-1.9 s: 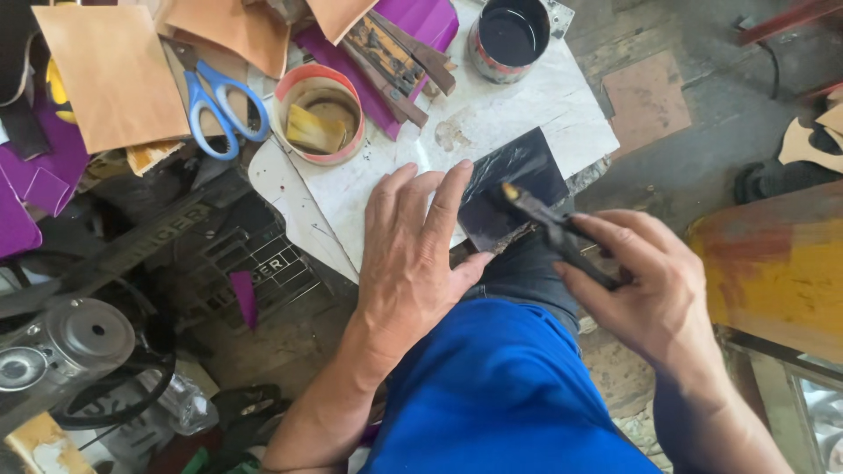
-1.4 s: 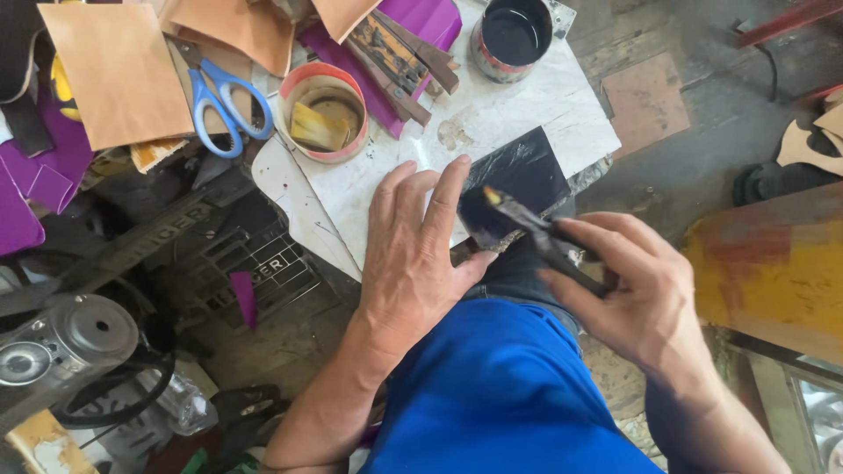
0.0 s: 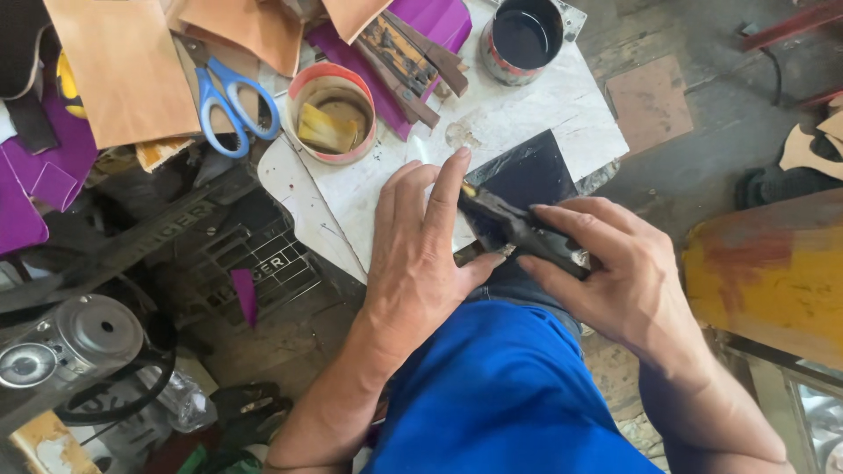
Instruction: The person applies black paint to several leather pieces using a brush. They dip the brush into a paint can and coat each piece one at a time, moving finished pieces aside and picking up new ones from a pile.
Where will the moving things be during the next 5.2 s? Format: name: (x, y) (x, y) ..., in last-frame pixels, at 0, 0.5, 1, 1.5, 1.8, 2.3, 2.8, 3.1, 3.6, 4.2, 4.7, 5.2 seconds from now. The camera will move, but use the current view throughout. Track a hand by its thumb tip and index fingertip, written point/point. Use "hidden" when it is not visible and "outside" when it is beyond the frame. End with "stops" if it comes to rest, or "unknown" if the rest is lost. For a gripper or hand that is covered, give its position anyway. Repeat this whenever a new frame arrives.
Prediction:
black-handled pliers gripping a paint sponge: (520, 228) (593, 194) (573, 235) (570, 239) (641, 215) (551, 237) (623, 227) (553, 273) (553, 276) (651, 229) (568, 258) (605, 237)
left hand: (508, 249)/(461, 149) (502, 259)/(469, 154) (505, 262)/(477, 156) (499, 258)/(478, 157) (500, 257)/(479, 158) (500, 255)/(479, 156) (502, 263)/(483, 159) (497, 262)/(483, 159) (497, 263)/(485, 159) (498, 255)/(481, 159) (504, 253)/(480, 156) (505, 252)/(479, 156)
right hand: (523, 257)/(538, 210) (588, 224)/(608, 182) (571, 272)/(590, 223) (574, 273)/(591, 229) (630, 249)/(659, 208) (548, 269)/(565, 225) (612, 263)/(639, 216) (559, 307)/(570, 261) (556, 310)/(569, 263) (630, 260)/(668, 223) (565, 292)/(587, 250) (595, 273)/(630, 225)

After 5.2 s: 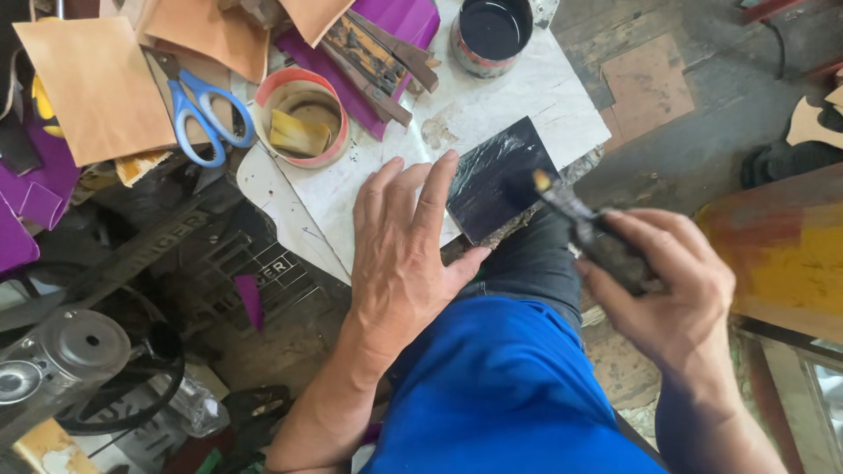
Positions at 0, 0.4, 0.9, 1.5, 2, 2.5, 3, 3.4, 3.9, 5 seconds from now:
black-handled pliers gripping a paint sponge: (587, 228) (552, 234) (535, 238) (588, 193) (552, 202) (503, 217) (580, 170) (569, 240) (622, 217) (588, 224)
right hand: (580, 265)/(612, 215) (551, 269)/(570, 219) (534, 272)/(555, 220) (579, 225)/(607, 183) (550, 228)/(570, 186) (505, 245)/(523, 198) (576, 201)/(600, 159) (571, 278)/(597, 223) (610, 251)/(642, 208) (589, 259)/(614, 215)

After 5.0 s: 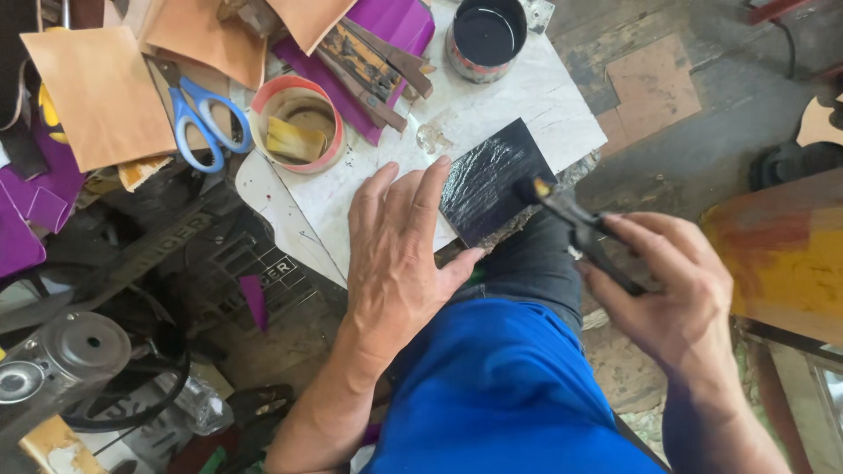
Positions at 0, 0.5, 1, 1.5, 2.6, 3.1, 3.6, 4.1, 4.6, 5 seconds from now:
black-handled pliers gripping a paint sponge: (585, 228) (523, 253) (590, 210) (565, 211) (628, 98) (620, 96) (613, 94) (611, 99) (604, 99) (606, 93)
black-painted leather rectangle: (495, 182) (495, 181) (496, 182) (495, 184) (493, 190) (483, 203) (471, 207) (440, 46) (415, 22) (400, 34)
left hand: (482, 253)/(443, 158) (481, 252)/(442, 158) (477, 254)/(442, 159) (476, 255)/(440, 158) (500, 236)/(496, 138) (492, 255)/(470, 159) (484, 260)/(457, 162) (449, 101)/outside (444, 77)/outside (279, 23)/outside
right hand: (585, 263)/(610, 218) (526, 285)/(542, 239) (583, 245)/(616, 200) (563, 236)/(586, 191) (603, 130)/(649, 92) (595, 128)/(639, 92) (588, 130)/(632, 91) (585, 129)/(633, 88) (581, 127)/(629, 90) (579, 128)/(623, 90)

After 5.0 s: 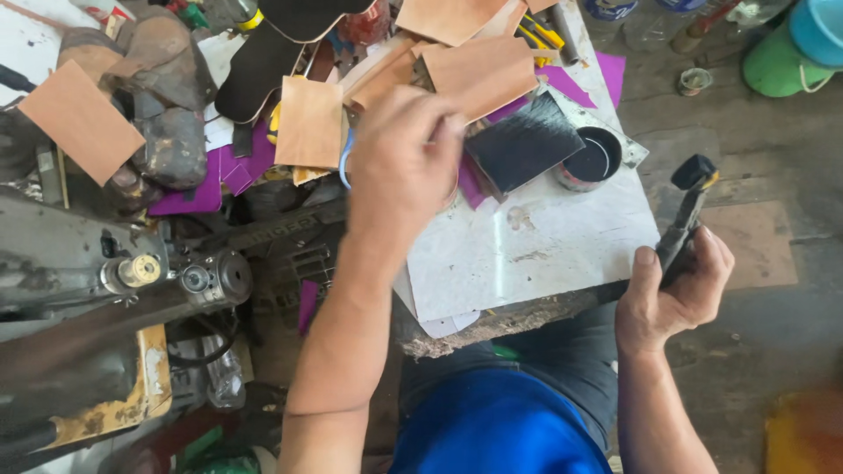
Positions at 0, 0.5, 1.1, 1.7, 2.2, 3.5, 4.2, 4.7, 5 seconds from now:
black-handled pliers gripping a paint sponge: (680, 230) (673, 226) (674, 233) (659, 188) (633, 180) (656, 182) (670, 257) (565, 296) (550, 287)
tan leather rectangle: (310, 122) (309, 115) (304, 114) (559, 263) (552, 263) stops
left hand: (460, 121)/(456, 101) (326, 139)/(300, 123) (330, 118)/(290, 103) (548, 302)/(552, 274) (560, 295)/(550, 241) (529, 317)/(515, 261) (522, 312)/(505, 277) (510, 298)/(491, 303) (507, 300)/(489, 308)
right hand: (650, 250)/(696, 232) (643, 248)/(691, 228) (649, 248)/(696, 230) (659, 217)/(680, 180) (639, 201)/(647, 170) (650, 210)/(669, 184) (670, 292)/(684, 264) (565, 326)/(574, 297) (547, 314)/(558, 287)

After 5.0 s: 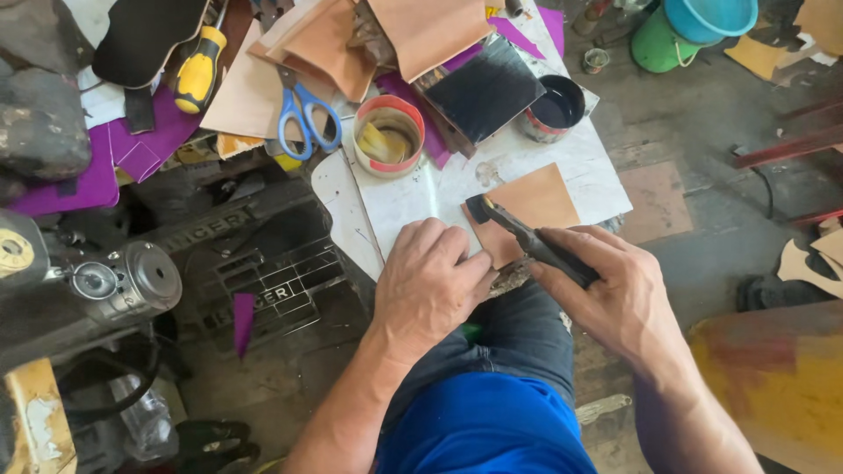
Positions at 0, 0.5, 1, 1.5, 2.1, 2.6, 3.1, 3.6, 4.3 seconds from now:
black-handled pliers gripping a paint sponge: (531, 240) (524, 239) (572, 227) (610, 227) (534, 258) (569, 239) (623, 223) (540, 268) (583, 249)
left hand: (488, 261)/(471, 271) (488, 260)/(470, 271) (493, 267)/(481, 261) (493, 264)/(477, 266) (495, 259)/(477, 266) (492, 267)/(483, 262) (493, 266)/(479, 266) (496, 257)/(515, 252) (494, 261)/(483, 267)
right hand: (532, 267)/(538, 239) (526, 266)/(532, 235) (572, 251)/(579, 221) (598, 256)/(618, 219) (531, 284)/(541, 247) (564, 268)/(579, 231) (613, 251)/(632, 218) (543, 300)/(553, 262) (582, 277)/(600, 241)

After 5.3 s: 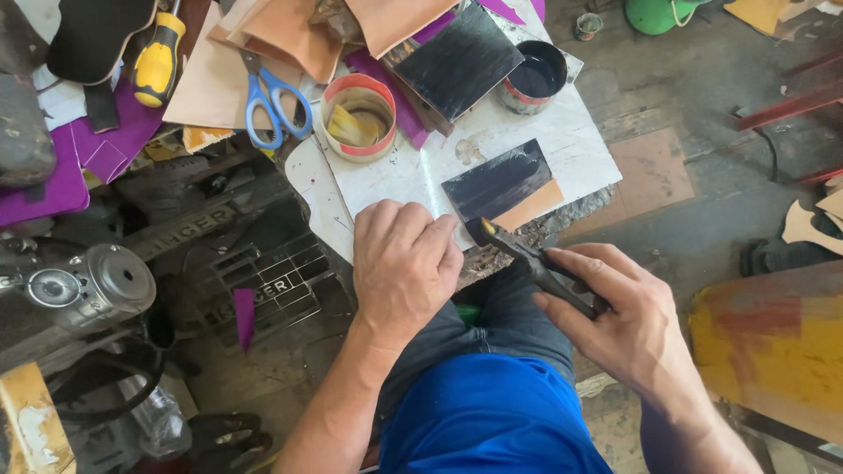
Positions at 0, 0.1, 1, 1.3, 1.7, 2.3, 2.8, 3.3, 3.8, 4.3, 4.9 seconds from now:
black-handled pliers gripping a paint sponge: (537, 266) (538, 266) (615, 220) (572, 261) (541, 274) (592, 235) (613, 225) (557, 252) (559, 245) (594, 236) (569, 246)
left hand: (429, 230)/(438, 245) (436, 227)/(445, 237) (439, 228)/(456, 225) (438, 229)/(459, 222) (436, 231)/(451, 234) (434, 233)/(459, 226) stops
right hand: (537, 299)/(547, 255) (536, 297)/(547, 256) (609, 251)/(628, 214) (570, 296)/(588, 251) (542, 307)/(556, 266) (592, 265)/(609, 228) (608, 254)/(633, 215) (558, 288)/(573, 245) (563, 270)/(576, 232) (590, 270)/(610, 224) (569, 278)/(586, 238)

